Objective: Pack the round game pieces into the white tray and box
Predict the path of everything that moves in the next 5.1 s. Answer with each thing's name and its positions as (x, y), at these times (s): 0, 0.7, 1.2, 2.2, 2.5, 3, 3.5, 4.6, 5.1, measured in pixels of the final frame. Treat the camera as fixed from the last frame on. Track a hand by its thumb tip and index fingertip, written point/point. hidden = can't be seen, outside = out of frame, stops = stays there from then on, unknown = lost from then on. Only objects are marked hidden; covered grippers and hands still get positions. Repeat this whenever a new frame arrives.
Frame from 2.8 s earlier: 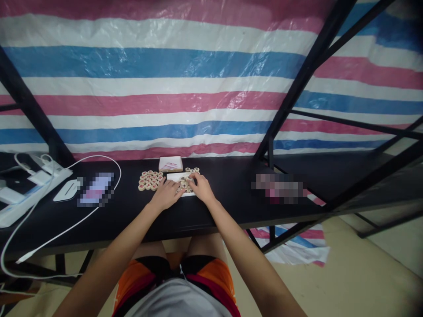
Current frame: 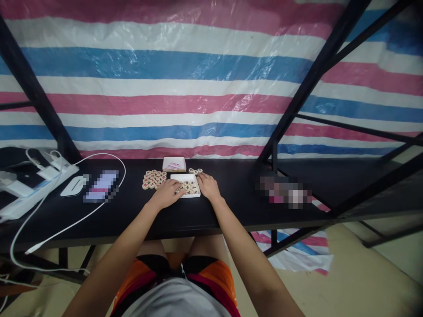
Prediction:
round wooden piece with dark marking: (196, 173) (196, 173) (196, 173) (196, 173) (196, 173) (196, 173) (197, 173) (186, 178) (186, 179)
right hand: (198, 178)/(197, 175) (191, 180)/(188, 180) (192, 181)/(189, 181) (192, 181)/(190, 184) (192, 180)/(190, 181) (207, 181)/(202, 173) (200, 178)/(195, 173) (189, 182)/(183, 180) (189, 182)/(183, 178)

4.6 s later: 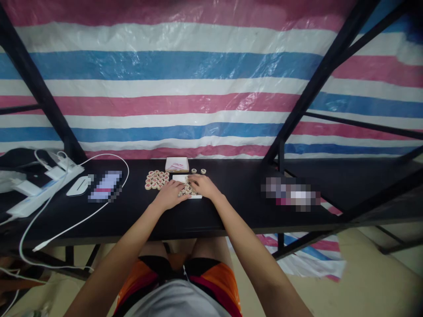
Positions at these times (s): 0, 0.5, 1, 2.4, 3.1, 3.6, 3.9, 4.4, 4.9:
round wooden piece with dark marking: (203, 171) (203, 171) (203, 171) (199, 173) (181, 178) hidden hidden hidden hidden
round wooden piece with dark marking: (194, 171) (194, 171) (194, 171) (194, 171) (194, 171) (194, 170) (197, 174) (175, 178) hidden
left hand: (190, 196)/(187, 188) (190, 196)/(187, 188) (190, 196)/(187, 187) (183, 187)/(181, 186) (179, 186)/(180, 188) (179, 187)/(181, 188) (172, 181)/(174, 179) (159, 180)/(158, 176) (171, 173)/(174, 170)
right hand: (192, 182)/(186, 181) (192, 183)/(186, 179) (198, 178)/(192, 175) (200, 176)/(199, 174) (181, 180)/(180, 179) (197, 172)/(191, 168) (199, 175)/(197, 173) (176, 180)/(174, 181) (197, 176)/(196, 175)

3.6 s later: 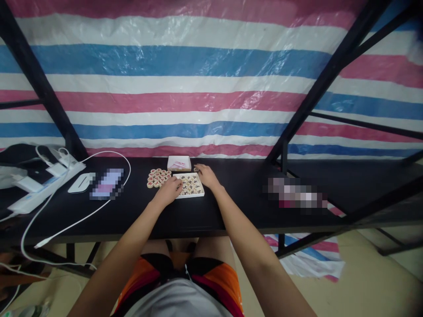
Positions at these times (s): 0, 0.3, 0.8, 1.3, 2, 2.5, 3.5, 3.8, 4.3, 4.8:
folded white sheet with pink lines: (179, 164) (179, 164) (179, 164) (179, 164) (181, 163) (183, 160) (190, 183) stops
round wooden piece with dark marking: (196, 169) (199, 173) (178, 177) hidden hidden hidden hidden hidden hidden hidden
left hand: (182, 186)/(183, 187) (174, 180)/(176, 177) (161, 179)/(160, 175) (173, 171)/(176, 168) (177, 167)/(178, 169) (180, 157)/(181, 158) (182, 181)/(184, 177) (182, 182)/(185, 182) (185, 185)/(185, 183) (185, 184)/(187, 183)
right hand: (199, 171)/(193, 167) (201, 175)/(199, 172) (178, 179)/(176, 179) (200, 175)/(198, 174) (198, 177)/(197, 177) (198, 176)/(197, 177) (201, 175)/(198, 177) (196, 178)/(196, 174) (194, 182)/(193, 178) (195, 181)/(194, 178)

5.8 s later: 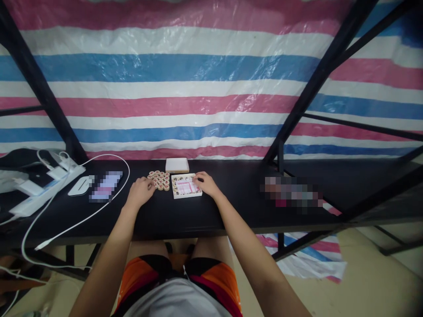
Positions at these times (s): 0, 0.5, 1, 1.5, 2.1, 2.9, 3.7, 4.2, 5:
round wooden piece with red marking: (150, 186) (150, 185) (150, 185) (150, 184) (175, 181) (176, 181) hidden hidden hidden
left hand: (154, 186)/(154, 186) (152, 188)/(154, 185) (153, 188)/(154, 188) (152, 188)/(154, 188) (177, 182)/(179, 184) (176, 183)/(179, 181) (159, 178)/(160, 177) (153, 183)/(153, 183) (179, 183)/(181, 185)

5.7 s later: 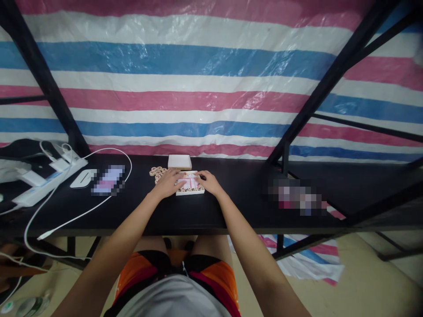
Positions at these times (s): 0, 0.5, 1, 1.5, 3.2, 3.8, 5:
left hand: (183, 180)/(184, 175) (163, 179)/(164, 177) (164, 182)/(164, 181) (162, 186)/(163, 183) (185, 188)/(186, 192) (186, 186)/(186, 187) (186, 186)/(187, 186)

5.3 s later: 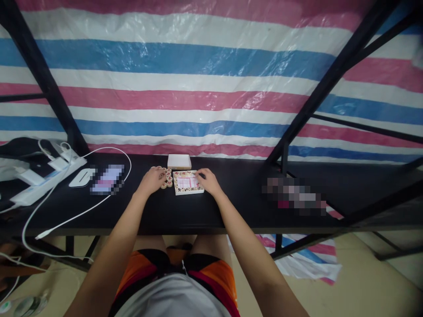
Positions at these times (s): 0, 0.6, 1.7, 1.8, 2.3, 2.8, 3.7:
left hand: (167, 175)/(167, 177) (167, 188)/(165, 186) (181, 179)/(182, 178) (173, 176)/(175, 174) (165, 178)/(165, 179) (160, 179)/(163, 177) (176, 178)/(177, 178)
right hand: (198, 176)/(194, 175) (196, 178)/(194, 176) (189, 179)/(187, 177) (193, 177)/(192, 175) (196, 176)/(194, 176) stops

